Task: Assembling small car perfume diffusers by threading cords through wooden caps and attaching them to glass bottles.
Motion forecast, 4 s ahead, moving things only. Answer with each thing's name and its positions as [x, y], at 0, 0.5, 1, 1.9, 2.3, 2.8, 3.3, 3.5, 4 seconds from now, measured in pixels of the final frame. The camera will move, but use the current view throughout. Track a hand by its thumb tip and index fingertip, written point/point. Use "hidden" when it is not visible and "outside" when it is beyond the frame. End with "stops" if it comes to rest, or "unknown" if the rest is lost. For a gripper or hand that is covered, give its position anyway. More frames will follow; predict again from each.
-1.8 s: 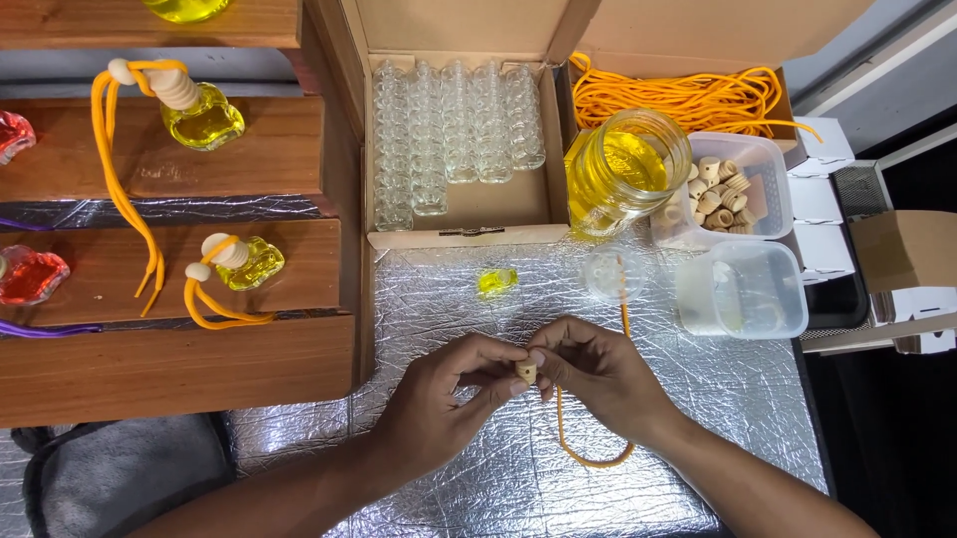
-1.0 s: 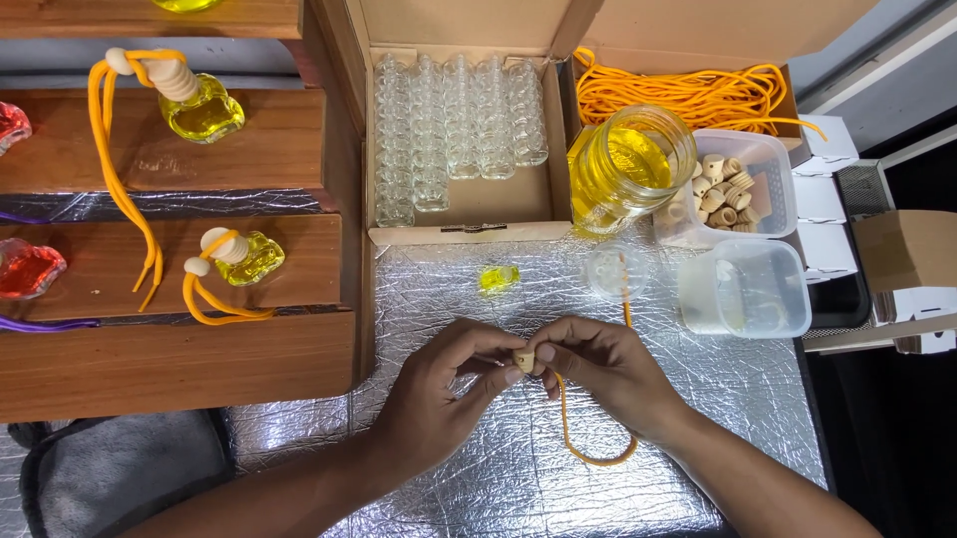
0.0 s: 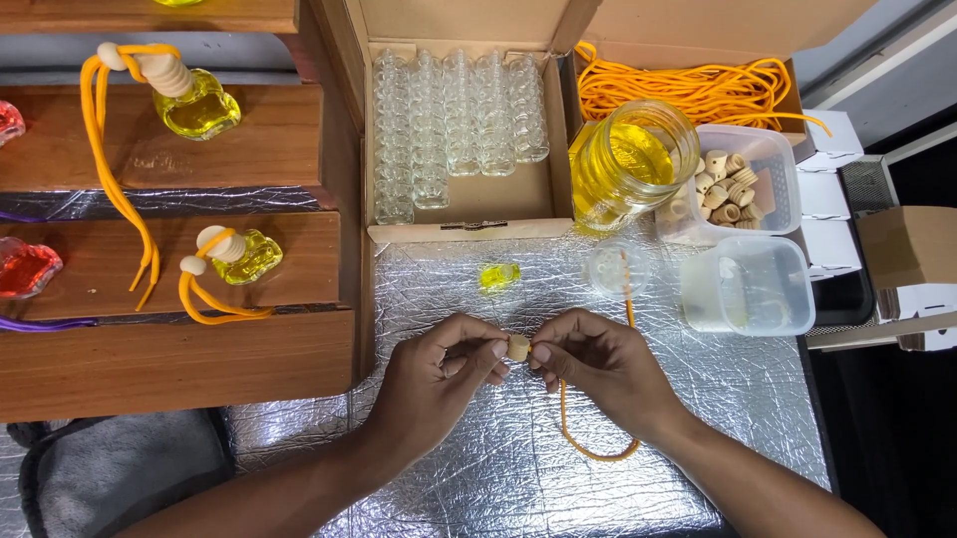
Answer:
wooden bottle cap: [517, 348] [511, 356] [519, 365] [530, 350] [540, 341] [548, 335] [560, 331] [563, 330] [551, 336]
single orange cord: [628, 451] [627, 455] [619, 461] [598, 447] [588, 432] [576, 355] [593, 361] [595, 365] [581, 358]
left hand: [503, 356]/[508, 344] [504, 361]/[500, 361] [504, 370]/[503, 363] [502, 354]/[513, 352] [502, 354]/[525, 340] [505, 365]/[532, 336] [513, 379]/[544, 326] [520, 389]/[546, 322] [514, 370]/[536, 339]
right hand: [537, 357]/[532, 350] [528, 382]/[529, 347] [523, 388]/[519, 355] [536, 367]/[531, 341] [543, 361]/[540, 330] [552, 354]/[549, 325] [563, 348]/[560, 316] [566, 347]/[564, 314] [552, 359]/[553, 327]

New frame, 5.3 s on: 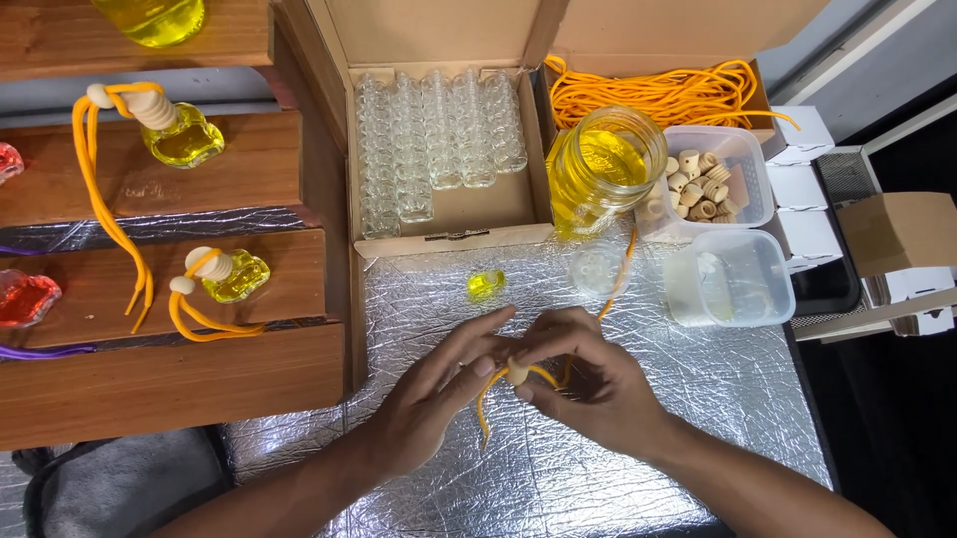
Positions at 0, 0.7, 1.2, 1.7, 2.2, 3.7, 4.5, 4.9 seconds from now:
wooden bottle cap: [517, 371] [541, 327] [536, 331] [512, 352] [517, 342] [529, 326] [504, 394] [506, 393]
single orange cord: [564, 381] [539, 390] [550, 386] [544, 403] [543, 393] [544, 362] [527, 421] [508, 421]
left hand: [488, 364]/[513, 310] [504, 410]/[558, 475] [494, 397]/[446, 449] [495, 368]/[498, 350] [487, 361]/[504, 334] [477, 386]/[508, 324] [497, 376]/[489, 368] [500, 391]/[499, 366]
right hand: [521, 394]/[521, 363] [542, 348]/[543, 321] [538, 354]/[538, 322] [520, 375]/[510, 341] [525, 363]/[517, 327] [538, 349]/[534, 313] [513, 412]/[511, 376] [515, 415]/[512, 382]

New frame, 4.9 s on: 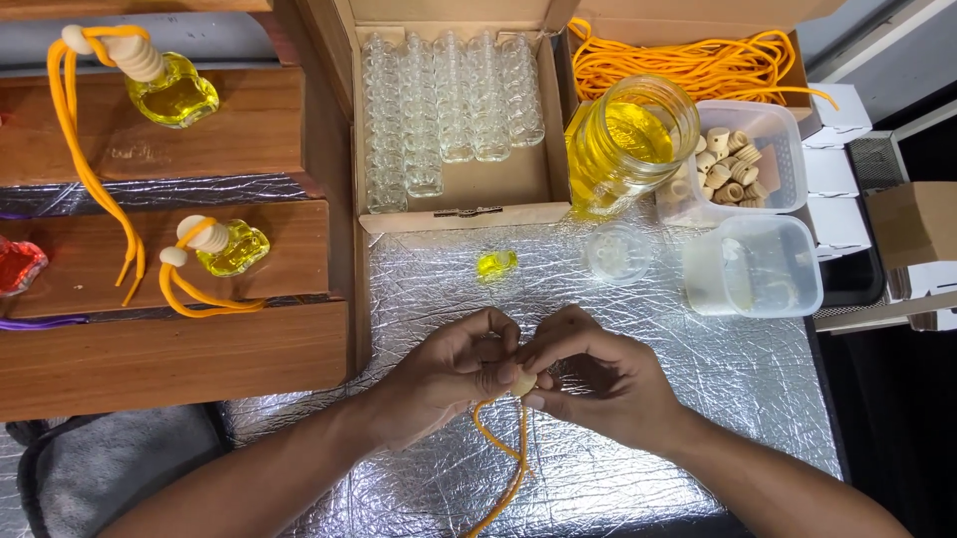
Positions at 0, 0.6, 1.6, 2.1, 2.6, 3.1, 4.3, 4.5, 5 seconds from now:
wooden bottle cap: [522, 383] [546, 325] [560, 308] [532, 330] [532, 322] [536, 318] [521, 382] [525, 374] [523, 371]
single orange cord: [523, 411] [538, 361] [577, 354] [557, 342] [557, 330] [557, 321] [538, 377] [532, 386] [521, 387]
left hand: [516, 380]/[514, 354] [528, 388]/[550, 371] [546, 476]/[551, 468] [502, 358]/[520, 327] [501, 355]/[520, 325] [494, 364]/[518, 323] [522, 363]/[522, 348] [525, 367]/[521, 346] [526, 375]/[513, 354]
right hand: [530, 405]/[530, 372] [548, 348]/[547, 320] [563, 328]/[561, 297] [534, 349]/[528, 315] [536, 342]/[531, 309] [536, 334]/[533, 301] [522, 394]/[515, 365] [526, 390]/[521, 360] [533, 381]/[524, 359]

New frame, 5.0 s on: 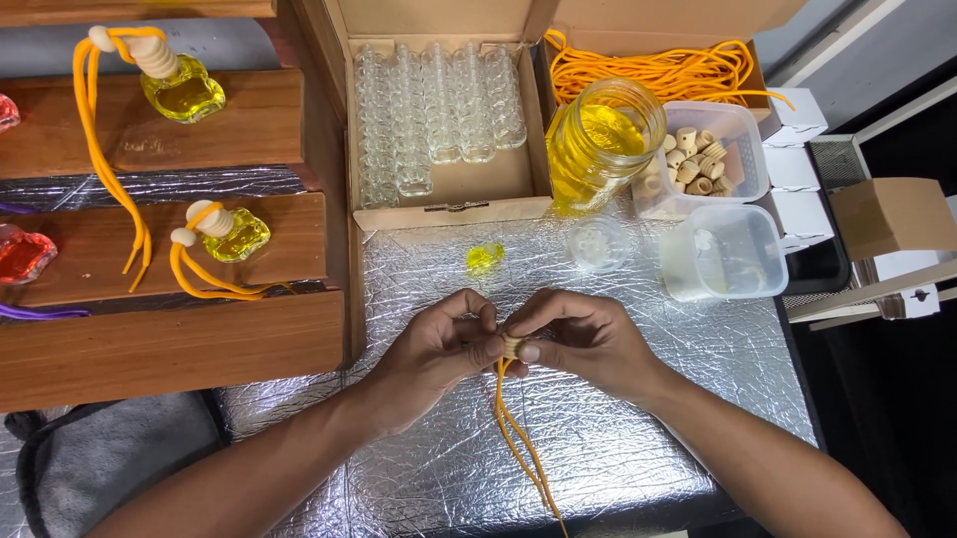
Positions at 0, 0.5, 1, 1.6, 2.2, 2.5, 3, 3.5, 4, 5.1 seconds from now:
wooden bottle cap: [510, 347] [521, 315] [525, 299] [524, 293] [525, 292] [526, 291] [511, 309] [512, 307] [511, 304] [503, 359]
single orange cord: [508, 362] [524, 328] [531, 316] [535, 314] [536, 313] [543, 317] [527, 324] [526, 322] [508, 301] [513, 366]
left hand: [513, 349]/[500, 333] [514, 347]/[501, 340] [505, 346]/[545, 351] [525, 411]/[535, 425] [519, 508]/[533, 509] [541, 472]/[544, 472] [492, 337]/[501, 308] [481, 337]/[501, 307] [480, 341]/[505, 304] [493, 345]/[503, 332]
right hand: [520, 356]/[510, 335] [530, 319]/[523, 300] [533, 301]/[529, 284] [529, 296]/[527, 277] [533, 299]/[531, 283] [531, 290]/[526, 274] [517, 312]/[511, 293] [514, 313]/[509, 293] [517, 308]/[511, 289] [509, 355]/[501, 338]

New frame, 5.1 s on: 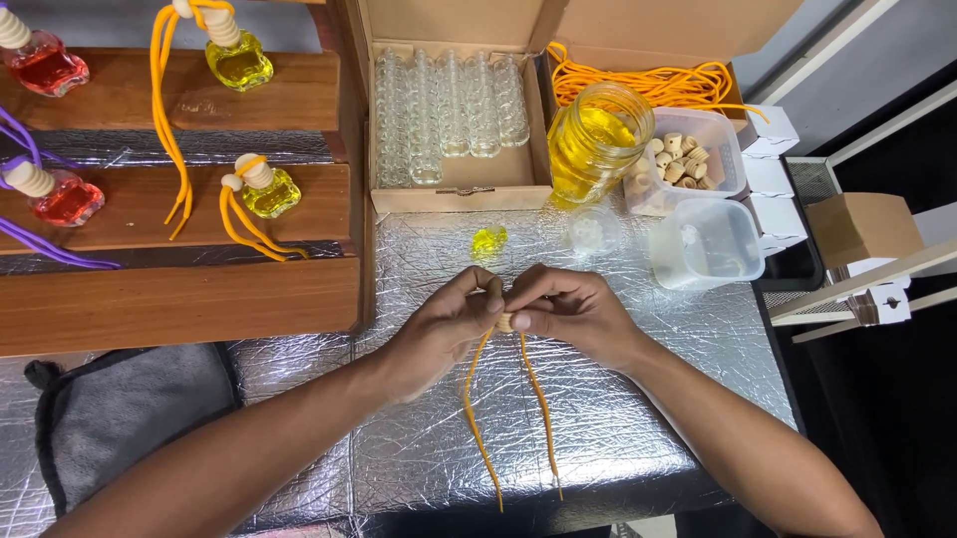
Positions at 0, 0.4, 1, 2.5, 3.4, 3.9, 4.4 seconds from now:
wooden bottle cap: [507, 321] [516, 300] [521, 285] [535, 260] [521, 295] [518, 300] [527, 268]
single orange cord: [516, 329] [517, 312] [517, 285] [529, 257] [515, 294] [513, 297] [523, 265]
small glass bottle of yellow perfume: [489, 241] [489, 241] [489, 241] [489, 241] [489, 241] [486, 233] [531, 300]
left hand: [499, 307]/[508, 299] [505, 305]/[513, 290] [516, 332]/[531, 327] [512, 476]/[515, 465] [473, 276]/[493, 275] [473, 290]/[495, 250] [513, 333]/[538, 322]
right hand: [513, 318]/[506, 302] [525, 299]/[517, 282] [526, 283]/[523, 269] [543, 267]/[541, 248] [528, 295]/[518, 282] [524, 299]/[516, 287] [535, 269]/[530, 256]

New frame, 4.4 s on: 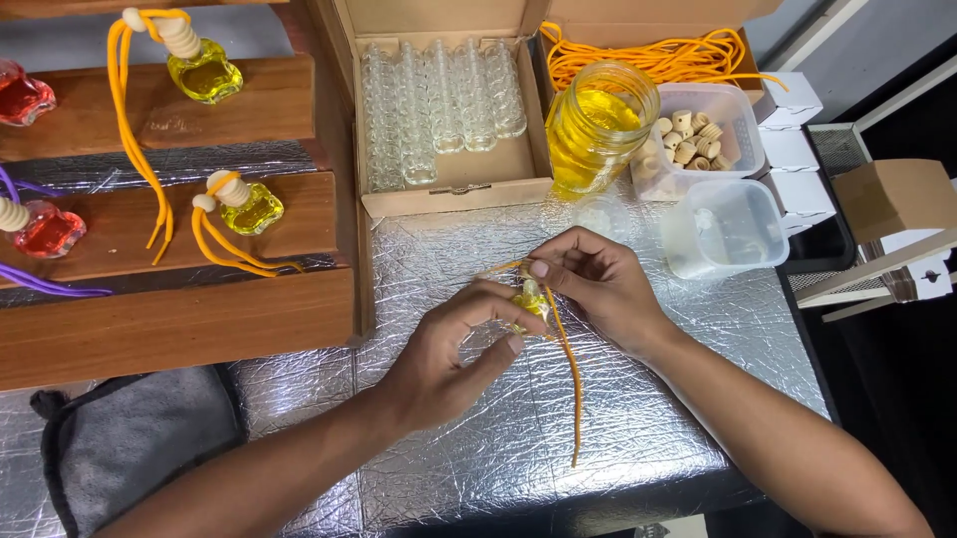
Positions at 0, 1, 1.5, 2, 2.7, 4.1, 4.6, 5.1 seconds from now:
wooden bottle cap: [528, 267] [525, 275] [507, 250] [512, 267] stops
single orange cord: [523, 265] [517, 268] [499, 246] [503, 264] stops
small glass bottle of yellow perfume: [529, 306] [508, 303] [498, 288] stops
left hand: [512, 342]/[540, 329] [512, 327]/[512, 297] [507, 311]/[518, 291] [511, 304]/[528, 291] [490, 283]/[524, 283] [486, 298]/[494, 292] [505, 308]/[505, 279] [507, 310]/[496, 277]
right hand: [536, 269]/[531, 255] [533, 278]/[529, 257] [518, 260]/[506, 242] [524, 277]/[511, 256] [518, 273]/[507, 252] [519, 275]/[519, 251] [518, 274]/[518, 250] [514, 281]/[516, 254]

